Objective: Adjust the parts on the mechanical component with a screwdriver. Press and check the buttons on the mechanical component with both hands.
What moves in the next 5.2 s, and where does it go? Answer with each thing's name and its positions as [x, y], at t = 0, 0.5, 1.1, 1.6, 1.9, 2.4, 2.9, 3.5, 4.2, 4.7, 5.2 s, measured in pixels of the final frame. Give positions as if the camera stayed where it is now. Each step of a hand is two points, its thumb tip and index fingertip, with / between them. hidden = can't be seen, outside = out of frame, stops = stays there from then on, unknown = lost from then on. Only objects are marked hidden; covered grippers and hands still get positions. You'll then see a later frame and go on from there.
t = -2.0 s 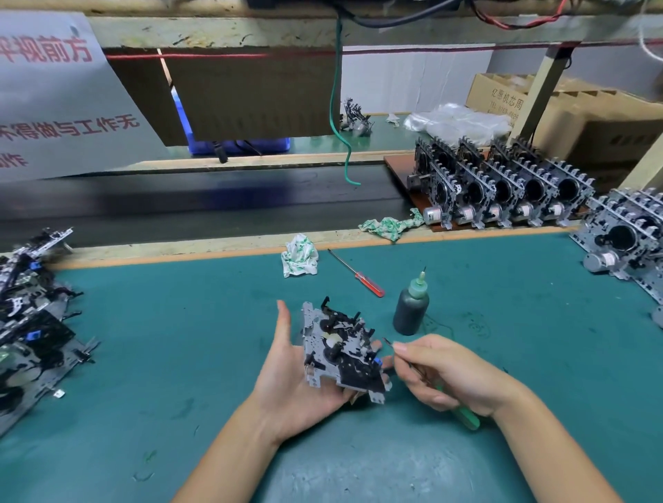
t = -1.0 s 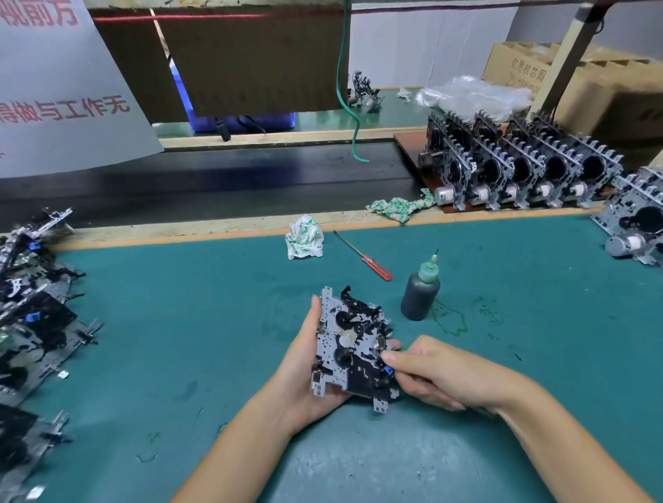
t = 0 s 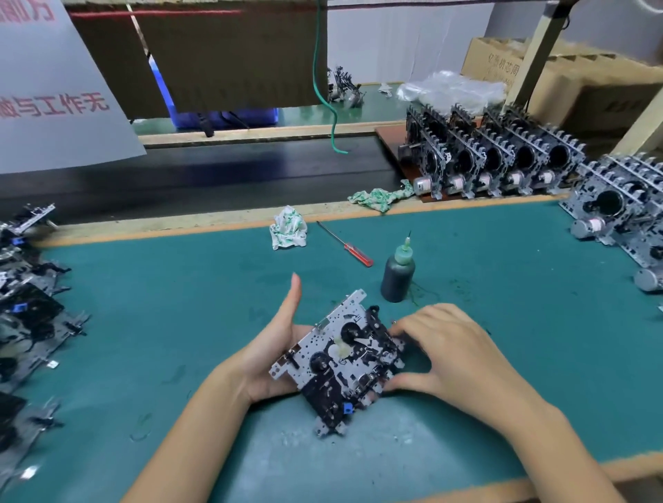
metal cassette mechanism with motor: [340, 361] [344, 347] [348, 353] [345, 352] [345, 351] [345, 354] [343, 352] [349, 353] [350, 357] [348, 356] [353, 358]
left hand: [302, 277]/[357, 342] [342, 420]/[291, 379] [351, 405]/[294, 401] [349, 415]/[293, 396] [346, 402]/[284, 399] [346, 398]/[288, 409] [345, 403]/[284, 404] [342, 423]/[293, 401] [334, 408]/[286, 416] [343, 407]/[289, 410] [356, 437]/[300, 407]
right hand: [377, 393]/[393, 342] [362, 383]/[405, 372] [375, 384]/[414, 378] [370, 381]/[409, 374] [366, 383]/[408, 375] [371, 386]/[411, 376] [366, 383]/[408, 377] [373, 380]/[414, 377] [375, 394]/[419, 388] [376, 402]/[420, 393] [369, 401]/[422, 391]

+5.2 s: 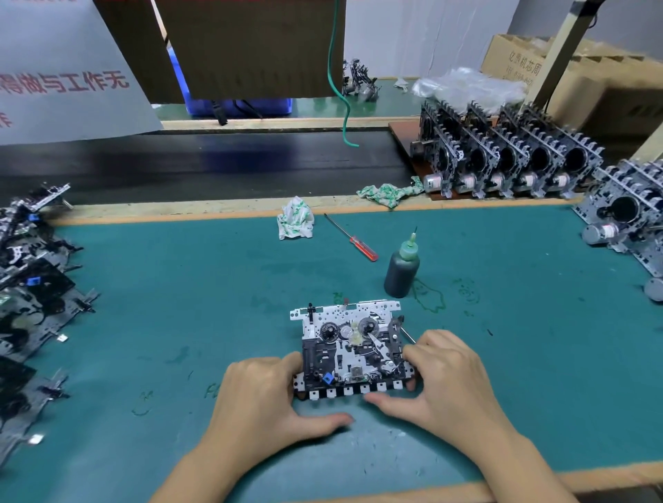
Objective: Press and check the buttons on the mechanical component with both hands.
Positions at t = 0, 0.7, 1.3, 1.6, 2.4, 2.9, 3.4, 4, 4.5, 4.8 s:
metal cassette mechanism with motor: [352, 349] [334, 342] [338, 343] [344, 341] [348, 343] [354, 340] stops
left hand: [350, 426]/[297, 393] [319, 353]/[273, 369] [298, 319]/[259, 363] [347, 311]/[348, 289] [359, 319]/[381, 294] [360, 317]/[379, 299] stops
right hand: [365, 392]/[419, 386] [376, 347]/[403, 369] [376, 308]/[396, 362] [356, 350]/[365, 313] [350, 346]/[359, 320] [354, 343]/[359, 313] [370, 346]/[382, 330] [361, 351]/[364, 316] [355, 347]/[360, 318] [355, 346]/[356, 322]

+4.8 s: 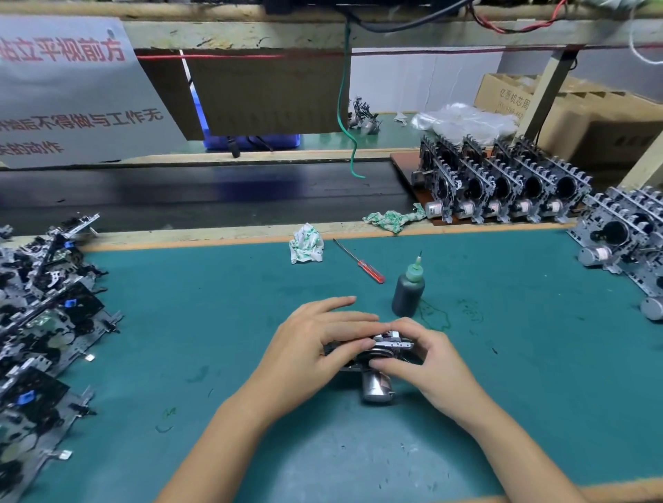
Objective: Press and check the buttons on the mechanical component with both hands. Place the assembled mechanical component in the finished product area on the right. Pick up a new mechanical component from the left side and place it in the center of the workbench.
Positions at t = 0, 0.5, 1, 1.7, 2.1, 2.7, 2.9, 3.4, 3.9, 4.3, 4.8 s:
metal cassette mechanism with motor: [368, 358] [368, 358] [367, 357] [370, 360] [540, 365] [641, 302] [649, 307] [635, 289] stops
metal cassette mechanism with motor: [36, 419] [36, 419] [36, 419] [36, 419] [36, 419] [36, 419] [36, 419] [36, 419] [36, 419] outside [121, 399]
left hand: [371, 335]/[391, 318] [375, 333]/[395, 309] [374, 338]/[390, 317] [369, 340]/[360, 340] [556, 322]/[541, 318] [629, 298]/[653, 239] [621, 309]/[658, 246] [591, 306]/[596, 285] [251, 380]/[246, 382] outside [150, 423]/[135, 385]
right hand: [367, 363]/[367, 340] [381, 365]/[387, 346] [391, 359]/[387, 333] [387, 346]/[418, 351] [573, 336]/[622, 349] [652, 255]/outside [655, 258]/outside [588, 298]/[605, 303] [259, 357]/[268, 353] [10, 402]/outside [172, 352]/[158, 346]

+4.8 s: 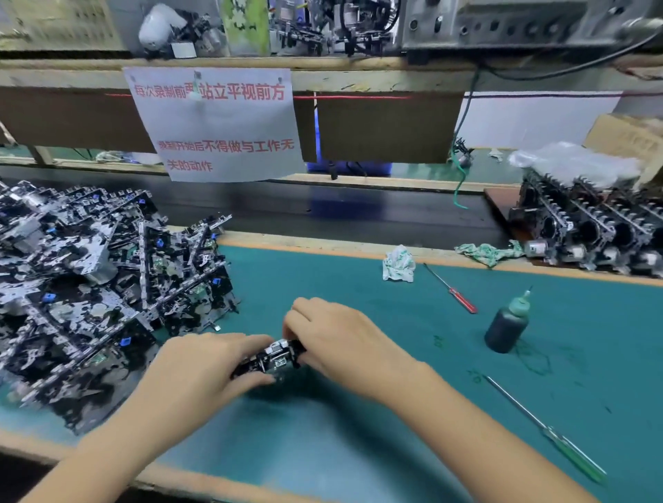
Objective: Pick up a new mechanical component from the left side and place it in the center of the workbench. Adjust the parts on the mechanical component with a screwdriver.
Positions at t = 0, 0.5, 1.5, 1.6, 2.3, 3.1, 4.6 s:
metal cassette mechanism with motor: [267, 360] [458, 356] [463, 368] [462, 369] [461, 371] [444, 378] [425, 350]
green-handled screwdriver: [546, 429] [546, 429] [546, 429] [546, 429] [546, 429] [546, 429] [581, 432]
left hand: [275, 389]/[266, 355] [437, 400]/[451, 369] [439, 410]/[460, 327] [444, 417]/[457, 323] [451, 416]/[452, 313] [437, 317]/[445, 322] [395, 298]/[450, 331]
right hand: [298, 334]/[287, 326] [484, 364]/[481, 376] [576, 371]/[580, 376] [587, 371]/[589, 376] [569, 349]/[565, 359] [456, 425]/[440, 333] [539, 366]/[552, 378]

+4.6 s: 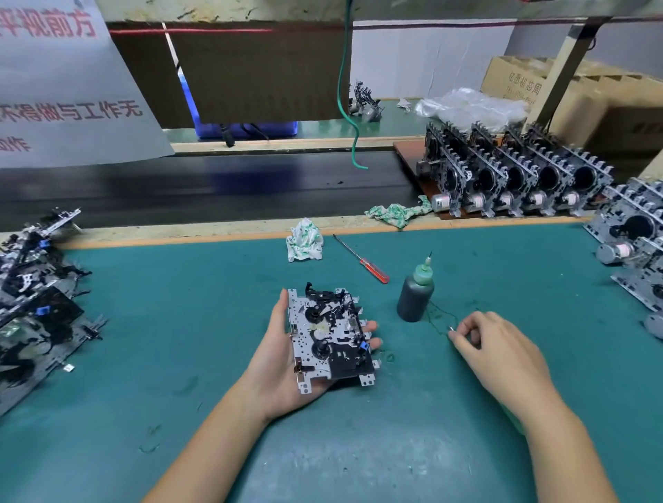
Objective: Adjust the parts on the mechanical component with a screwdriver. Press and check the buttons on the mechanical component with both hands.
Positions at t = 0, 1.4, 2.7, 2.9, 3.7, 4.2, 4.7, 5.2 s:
metal cassette mechanism with motor: [331, 340] [336, 347] [339, 342] [334, 332] [337, 341] [339, 367] [360, 361] [363, 351]
green-handled screwdriver: [487, 382] [423, 391] [430, 385] [439, 370] [481, 325] [481, 346] stops
left hand: [292, 287]/[358, 311] [301, 292]/[369, 326] [299, 289]/[368, 314] [284, 286]/[362, 311] [283, 288]/[367, 315] [328, 302]/[382, 347] [310, 286]/[327, 319] [362, 402]/[304, 400]
right hand: [447, 327]/[459, 337] [366, 349]/[384, 395] [380, 323]/[388, 376] [399, 311]/[397, 342] [471, 290]/[451, 304] [413, 334]/[390, 304] [396, 406]/[416, 372] [388, 386]/[433, 383]

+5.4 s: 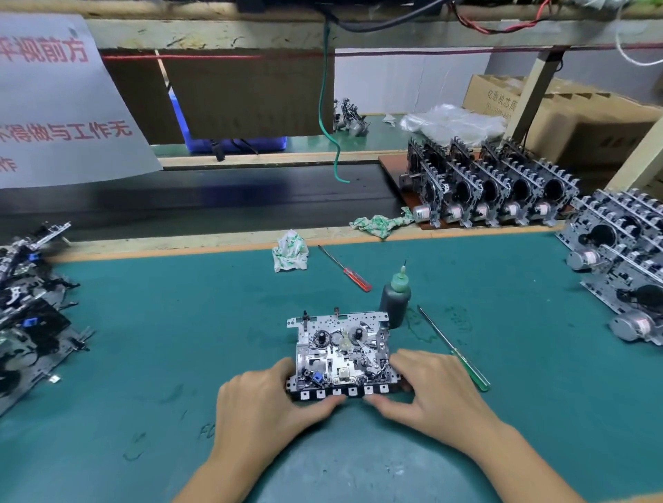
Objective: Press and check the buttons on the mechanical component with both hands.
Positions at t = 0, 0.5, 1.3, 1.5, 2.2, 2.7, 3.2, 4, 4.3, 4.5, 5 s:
left hand: [343, 403]/[287, 402] [341, 405]/[293, 402] [342, 406]/[299, 408] [343, 407]/[294, 410] [347, 415]/[290, 396] [338, 424]/[295, 407] [345, 426]/[298, 411] [340, 422]/[290, 415] [331, 398]/[282, 414] [339, 406]/[284, 414] [338, 399]/[282, 411]
right hand: [367, 395]/[405, 390] [363, 405]/[407, 390] [365, 400]/[397, 382] [364, 394]/[400, 383] [365, 396]/[405, 388] [371, 393]/[409, 387] [366, 403]/[403, 391] [372, 401]/[401, 391] [373, 411]/[406, 396] [374, 403]/[402, 393] [369, 402]/[405, 396]

